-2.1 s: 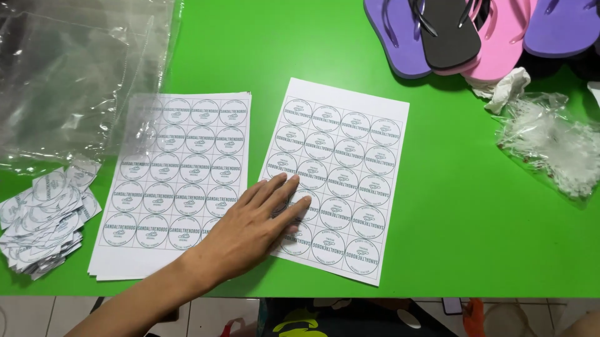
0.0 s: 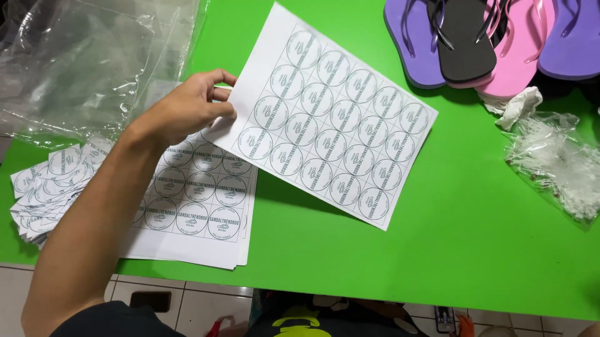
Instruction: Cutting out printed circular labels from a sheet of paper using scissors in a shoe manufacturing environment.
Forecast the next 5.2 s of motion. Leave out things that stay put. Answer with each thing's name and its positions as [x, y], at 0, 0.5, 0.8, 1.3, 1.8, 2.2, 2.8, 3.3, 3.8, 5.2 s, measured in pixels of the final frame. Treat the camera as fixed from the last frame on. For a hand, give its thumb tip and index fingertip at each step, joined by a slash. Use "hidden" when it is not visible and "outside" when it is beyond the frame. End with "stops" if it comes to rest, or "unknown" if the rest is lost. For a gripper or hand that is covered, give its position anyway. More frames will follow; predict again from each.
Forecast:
white sheet of printed circular labels: [326, 122] [326, 173] [328, 177] [337, 187] [334, 172] [327, 142] [318, 117] [306, 87] [285, 65] [309, 74]
black-handled scissors: hidden [521, 123] [512, 124] [492, 127] [472, 141] [475, 143] [488, 129] [481, 136] [450, 146] [448, 168]
left hand: [230, 117]/[246, 93] [256, 135]/[263, 131] [260, 153]/[270, 140] [276, 163]/[280, 152] [276, 151]/[275, 155] [268, 136]/[271, 140] [263, 124]/[265, 126] [253, 115]/[247, 120] [237, 105]/[232, 111] [243, 109]/[246, 110]

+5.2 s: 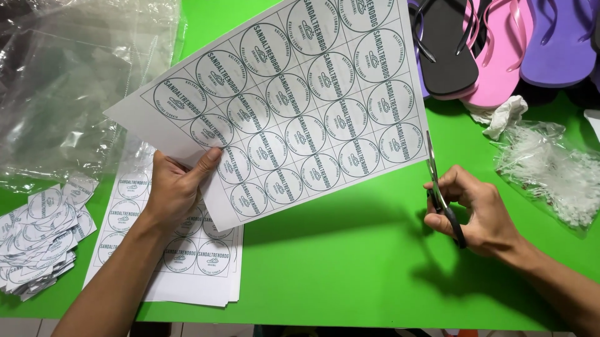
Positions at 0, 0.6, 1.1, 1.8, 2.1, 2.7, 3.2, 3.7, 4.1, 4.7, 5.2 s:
white sheet of printed circular labels: [286, 108] [289, 112] [287, 111] [288, 109] [287, 110] [286, 110] [285, 110] [287, 112] [297, 118] stops
left hand: [219, 151]/[223, 150] [222, 153]/[217, 168] [222, 152]/[212, 172] [222, 151]/[217, 169] [220, 152]/[218, 158] [220, 151]/[219, 157] [217, 152]/[220, 154] [218, 154]/[214, 141] [228, 159]/[224, 170] [227, 159]/[226, 159] [227, 159]/[227, 149]

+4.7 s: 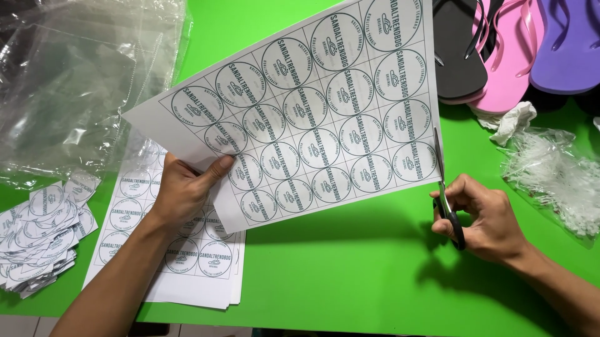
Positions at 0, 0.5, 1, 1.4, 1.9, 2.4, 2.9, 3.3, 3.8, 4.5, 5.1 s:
white sheet of printed circular labels: [302, 120] [302, 121] [310, 125] [312, 128] [313, 127] [311, 126] [316, 136] [316, 135] [315, 135] [320, 142] [324, 154]
left hand: [232, 160]/[230, 159] [231, 160]/[231, 149] [237, 163]/[235, 146] [239, 166]/[241, 155] [239, 165]/[239, 155] [238, 164]/[238, 157] [242, 172]/[242, 154] [242, 171]/[242, 154] [242, 171]/[242, 155] [245, 169]/[246, 156] [250, 175]/[250, 163]

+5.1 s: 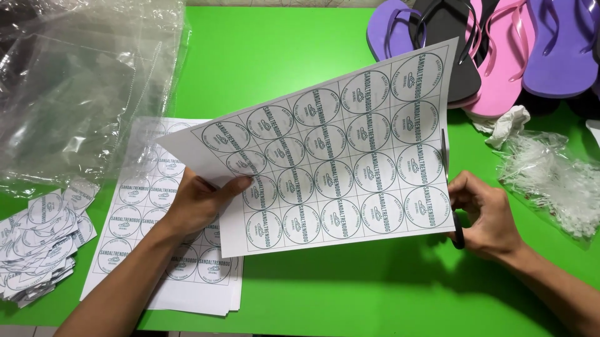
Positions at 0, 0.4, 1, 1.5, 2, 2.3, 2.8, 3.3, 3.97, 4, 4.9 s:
white sheet of printed circular labels: [322, 159] [324, 159] [325, 159] [326, 158] [330, 164] [330, 164] [329, 163] [328, 163] [336, 174] stops
black-handled scissors: [448, 187] [448, 183] [448, 177] [448, 175] [451, 171] stops
left hand: [249, 181]/[249, 169] [250, 183]/[248, 162] [249, 183]/[249, 162] [250, 183]/[250, 165] [253, 188]/[253, 162] [253, 188]/[253, 168] [252, 187]/[252, 162] [253, 187]/[252, 162] [255, 193]/[258, 166] stops

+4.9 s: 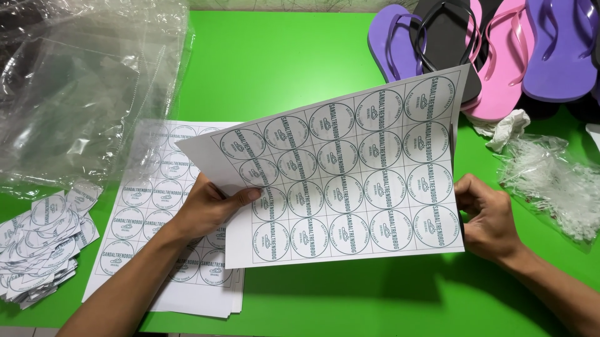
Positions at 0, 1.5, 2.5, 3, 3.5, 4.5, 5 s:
white sheet of printed circular labels: [337, 174] [346, 185] [338, 183] [344, 200] [347, 200] [345, 200] [347, 204]
black-handled scissors: [454, 172] [461, 170] [453, 196] [458, 197] [460, 188] stops
left hand: [259, 194]/[261, 175] [265, 201]/[269, 180] [255, 189]/[259, 186] [261, 194]/[266, 183] stops

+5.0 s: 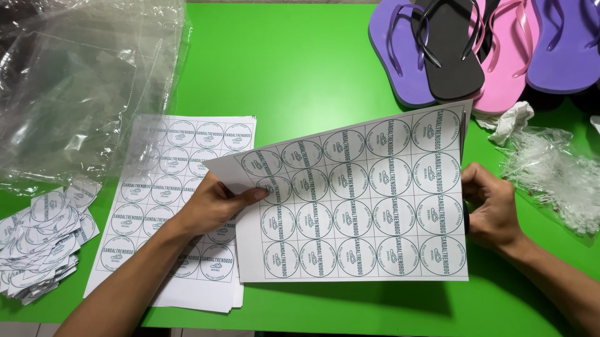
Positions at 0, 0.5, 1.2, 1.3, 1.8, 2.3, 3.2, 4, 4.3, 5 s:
white sheet of printed circular labels: [349, 198] [349, 199] [351, 205] [351, 205] [350, 204] [341, 182] [359, 116] [397, 232] [371, 210] [292, 103]
black-handled scissors: [463, 183] [463, 182] [465, 177] [465, 177] [466, 176] [483, 164] [509, 150] [462, 137] [517, 81] [440, 206]
left hand: [264, 196]/[270, 178] [263, 197]/[270, 179] [265, 198]/[274, 177] [265, 198]/[273, 178] [265, 199]/[272, 178] [255, 186]/[241, 195] [261, 195]/[248, 225] [305, 262]/[310, 230] [282, 195]/[282, 203] [222, 141]/[219, 160]
right hand: [433, 211]/[457, 197] [431, 210]/[454, 197] [433, 210]/[456, 194] [432, 211]/[455, 194] [434, 209]/[456, 194] [490, 192]/[458, 172] [437, 177]/[457, 142] [451, 193]/[452, 154] [464, 123]/[488, 70] [434, 230]/[437, 210]

